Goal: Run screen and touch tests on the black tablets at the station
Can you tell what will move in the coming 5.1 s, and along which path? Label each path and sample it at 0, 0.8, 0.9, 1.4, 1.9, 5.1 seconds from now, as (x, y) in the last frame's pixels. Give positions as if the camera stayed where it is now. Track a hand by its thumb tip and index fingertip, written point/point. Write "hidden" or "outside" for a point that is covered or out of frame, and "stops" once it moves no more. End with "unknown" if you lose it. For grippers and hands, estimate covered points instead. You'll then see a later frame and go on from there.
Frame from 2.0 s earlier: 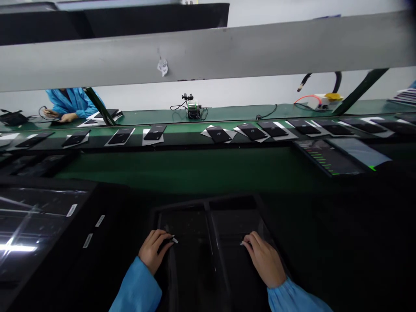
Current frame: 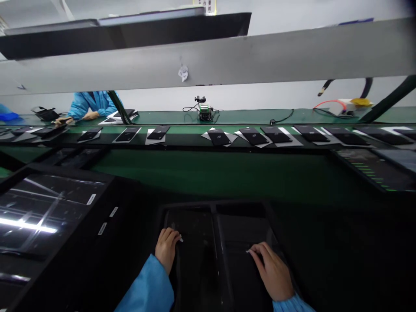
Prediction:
small white sticker: (181, 238) (180, 239) (179, 237) (186, 248) (195, 262) (155, 73)
left hand: (178, 232)/(181, 235) (175, 236)/(174, 238) (178, 238)/(176, 235) (179, 246)/(179, 247) (193, 259)/(193, 259) (184, 76)/(178, 76)

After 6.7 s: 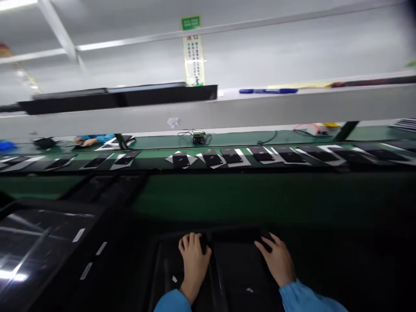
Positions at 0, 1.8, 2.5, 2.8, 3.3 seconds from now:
left hand: (201, 246)/(201, 237) (160, 289)/(153, 268) (166, 290)/(162, 270) stops
right hand: (255, 239)/(259, 237) outside outside outside/(276, 301) (269, 289)/(255, 270)

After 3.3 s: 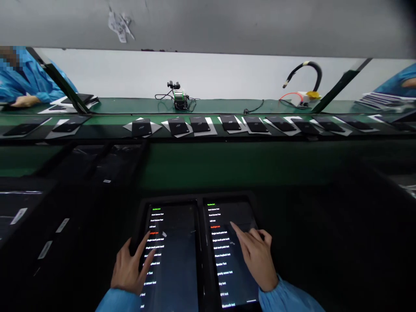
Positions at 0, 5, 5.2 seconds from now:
clear protective film: (235, 254) (265, 199) (265, 199)
right hand: (242, 237)/(232, 224) (283, 179)/(287, 184) (279, 180)/(284, 183)

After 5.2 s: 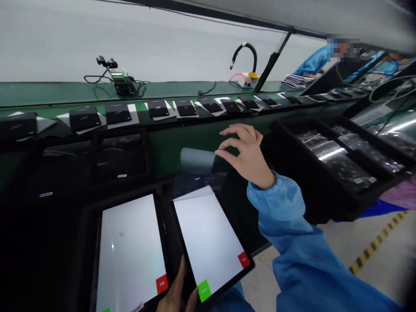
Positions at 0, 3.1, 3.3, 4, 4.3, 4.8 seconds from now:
black tablet: (131, 252) hidden hidden (135, 284) (123, 294) (125, 291)
clear protective film: (200, 170) (211, 235) stops
clear protective film: (131, 252) (123, 293) (111, 267) (95, 213) (96, 222) (118, 296)
right hand: (216, 151)/(221, 153) outside (124, 250)/(127, 249) (97, 191)/(105, 192) (89, 208)/(96, 208) outside

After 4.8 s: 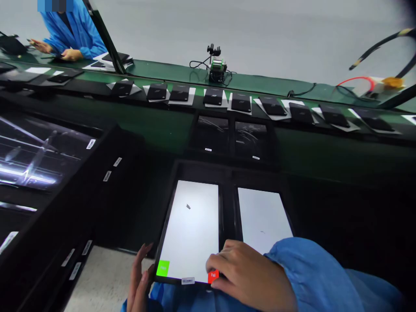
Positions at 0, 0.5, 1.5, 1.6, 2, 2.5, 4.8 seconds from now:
clear protective film: (192, 230) (192, 231) (193, 231) (197, 226) (212, 220) (213, 220) (190, 224)
left hand: (141, 265)/(142, 246) (166, 284)/(152, 257) unknown
right hand: (212, 285)/(209, 274) (212, 292)/(211, 262) (204, 259)/(201, 268) (216, 251)/(213, 258) (227, 245)/(230, 254) (227, 243)/(229, 252) (260, 229)/(259, 208)

